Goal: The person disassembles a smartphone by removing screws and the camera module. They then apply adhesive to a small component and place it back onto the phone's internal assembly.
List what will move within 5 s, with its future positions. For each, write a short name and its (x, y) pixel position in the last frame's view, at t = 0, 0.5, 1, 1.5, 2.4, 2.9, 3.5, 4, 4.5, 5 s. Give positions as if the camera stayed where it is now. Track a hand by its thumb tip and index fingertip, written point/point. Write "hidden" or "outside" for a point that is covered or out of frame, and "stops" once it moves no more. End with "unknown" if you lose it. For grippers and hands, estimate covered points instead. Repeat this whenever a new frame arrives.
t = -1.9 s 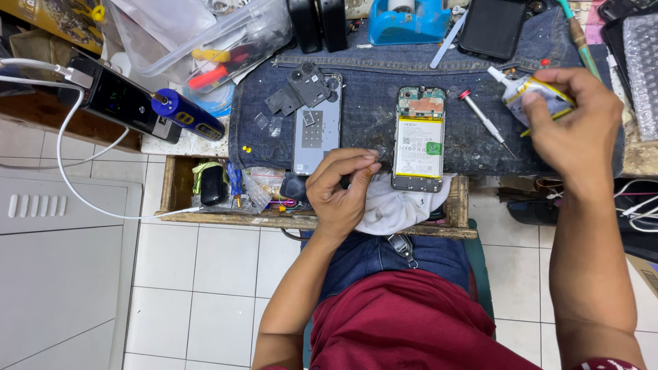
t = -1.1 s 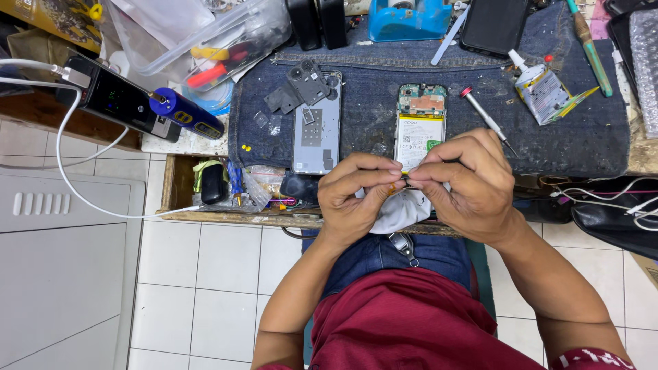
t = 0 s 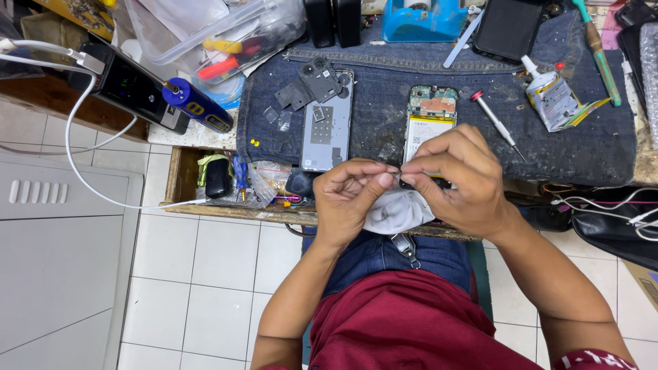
small component with orange flex cable: (396, 176) (356, 166) (357, 164) (366, 155) (395, 160) (403, 165) (407, 179) (406, 183) (406, 188) (406, 189)
left hand: (384, 180)/(382, 168) (347, 173)/(345, 164) (348, 170)/(346, 161) (358, 164)/(355, 151) (384, 168)/(381, 156) (391, 177)/(391, 165) (397, 187)/(398, 176) (402, 189)/(398, 179) (399, 193)/(394, 186) (401, 195)/(394, 187)
right hand: (404, 177)/(412, 165) (358, 84)/(351, 73) (354, 83)/(360, 81) (401, 160)/(405, 151) (403, 173)/(405, 164) (421, 168)/(430, 162) (414, 180)/(420, 172) (412, 181)/(418, 175) (416, 191)/(416, 177) (413, 189)/(417, 179)

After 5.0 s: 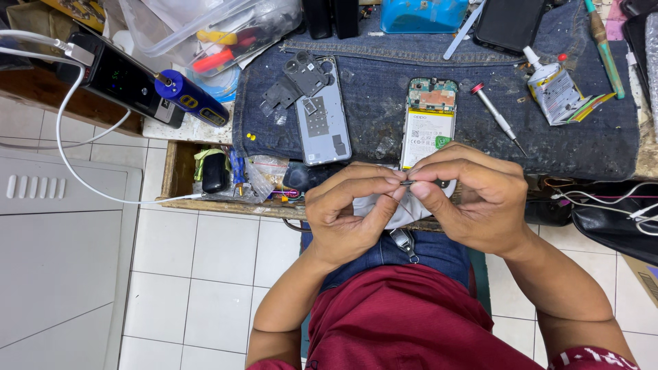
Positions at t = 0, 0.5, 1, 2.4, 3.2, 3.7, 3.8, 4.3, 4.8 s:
left hand: (400, 190)/(393, 182) (399, 192)/(390, 173) (403, 198)/(389, 174) (393, 192)/(377, 157) (396, 192)/(381, 146) (395, 192)/(380, 146) (394, 194)/(380, 150) (397, 204)/(395, 183) (397, 200)/(392, 183)
right hand: (413, 183)/(417, 173) (411, 188)/(418, 178) (411, 191)/(418, 181) (407, 191)/(414, 175) (402, 183)/(417, 173) (406, 184)/(419, 175) (406, 188)/(419, 179) (408, 196)/(419, 190) (408, 196)/(419, 189)

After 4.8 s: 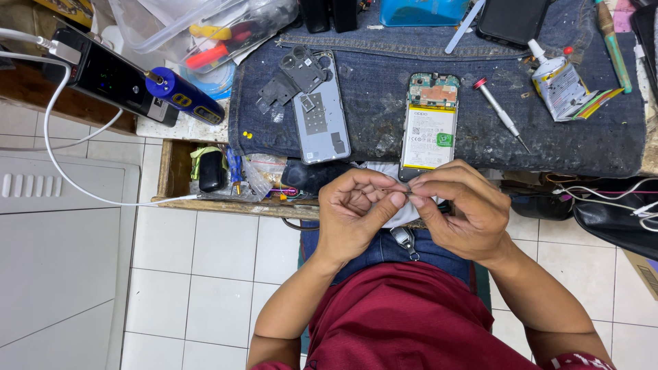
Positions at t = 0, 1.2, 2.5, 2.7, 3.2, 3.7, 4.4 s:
opened smartphone with exposed battery: (431, 125) (431, 125) (431, 125) (431, 125) (431, 125) (400, 166) (365, 170)
small component with orange flex cable: (406, 192) (406, 189) (402, 188) (403, 187) (391, 193) (376, 193) (332, 180)
left hand: (397, 199)/(392, 182) (400, 197)/(387, 181) (401, 193)/(388, 167) (400, 195)/(386, 163) (394, 196)/(380, 169) (376, 188)/(361, 175) (330, 179)/(305, 165)
right hand: (408, 195)/(419, 188) (414, 193)/(418, 186) (417, 189)/(413, 184) (416, 189)/(414, 182) (409, 194)/(414, 182) (405, 196)/(408, 179) (375, 190)/(380, 163)

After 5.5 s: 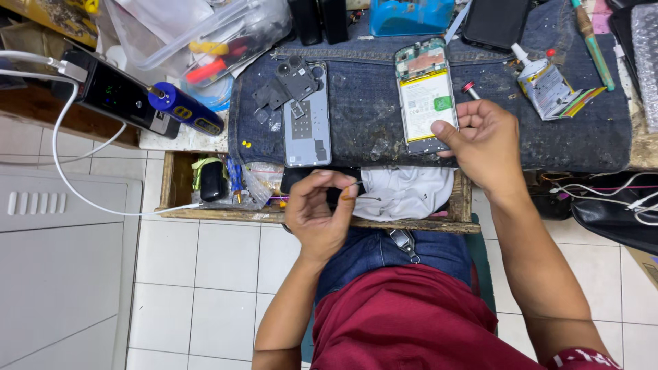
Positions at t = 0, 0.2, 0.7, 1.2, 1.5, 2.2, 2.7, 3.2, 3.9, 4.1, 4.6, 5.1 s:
small component with orange flex cable: (357, 184) (356, 183) (386, 196) (382, 197) (381, 194) (408, 194) (393, 198) (402, 197) (400, 195) stops
left hand: (353, 188)/(327, 173) (359, 185)/(337, 169) (386, 192)/(371, 178) (386, 195)/(370, 175) (386, 194)/(368, 165) (398, 205)/(405, 195) (391, 196)/(378, 184) (395, 199)/(377, 163) (400, 209)/(385, 171) stops
right hand: (438, 124)/(451, 117) (446, 135)/(462, 131) (439, 195)/(440, 192) (452, 209)/(433, 198) (446, 204)/(438, 197) (416, 196)/(416, 186) (430, 192)/(421, 173) (406, 201)/(416, 193) (422, 205)/(417, 208) (422, 205)/(419, 209) (419, 206)/(412, 204) (414, 207)/(412, 204)

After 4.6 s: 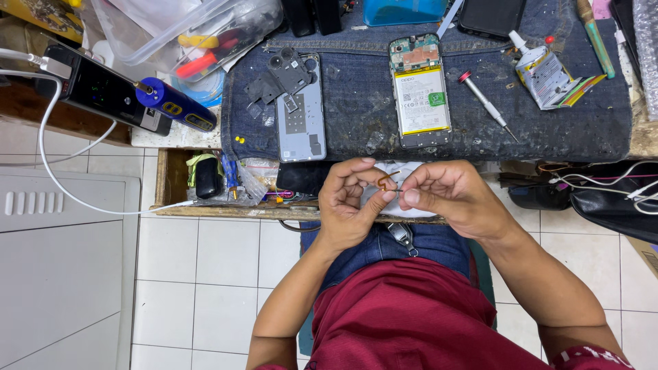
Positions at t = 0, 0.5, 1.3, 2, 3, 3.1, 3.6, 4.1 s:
small component with orange flex cable: (388, 183) (388, 184) (399, 175) (387, 182) (392, 189) (391, 187) (397, 195) hidden
white cloth: (399, 187) (399, 187) (412, 186) (405, 184) (411, 177) stops
left hand: (390, 194)/(372, 161) (392, 197)/(371, 163) (392, 184)/(392, 171) (386, 188)/(374, 173) (394, 201)/(362, 168) (394, 201)/(360, 170) (390, 205)/(355, 172) (334, 121)/(315, 97)
right hand: (411, 197)/(404, 195) (406, 198)/(404, 194) (412, 192)/(410, 182) (413, 184)/(412, 167) (403, 198)/(412, 190) (407, 196)/(413, 190) (404, 199)/(416, 192) (406, 184)/(414, 169)

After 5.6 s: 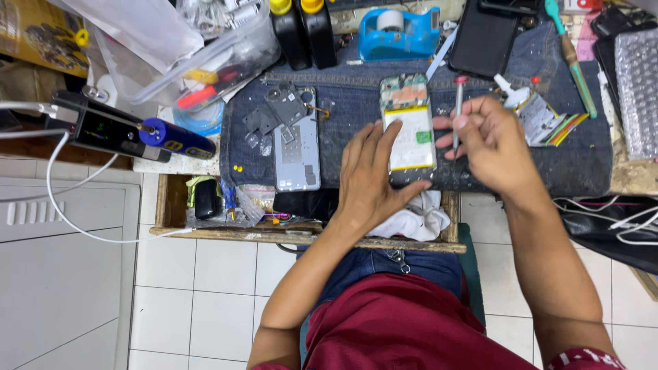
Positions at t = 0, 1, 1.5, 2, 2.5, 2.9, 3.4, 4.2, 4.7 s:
opened smartphone with exposed battery: (408, 128) (401, 143) (375, 154) (386, 149) (393, 158) (426, 154) (391, 184) (385, 160) (393, 261)
silver screwdriver with red cap: (458, 113) (484, 103) stops
left hand: (426, 189)/(394, 122) (402, 194)/(376, 161) (402, 179)/(406, 145) (402, 180)/(420, 157) (366, 151)/(401, 144) (402, 236)/(366, 101) (403, 192)/(391, 94) (399, 157)/(408, 72) (401, 271)/(411, 183)
right hand: (457, 117)/(454, 115) (413, 149)/(426, 141) (422, 150)/(423, 151) (435, 154)/(432, 145) (427, 200)/(414, 188) (431, 183)/(441, 175) (429, 154)/(409, 180) (411, 126)/(405, 162) (396, 258)/(413, 272)

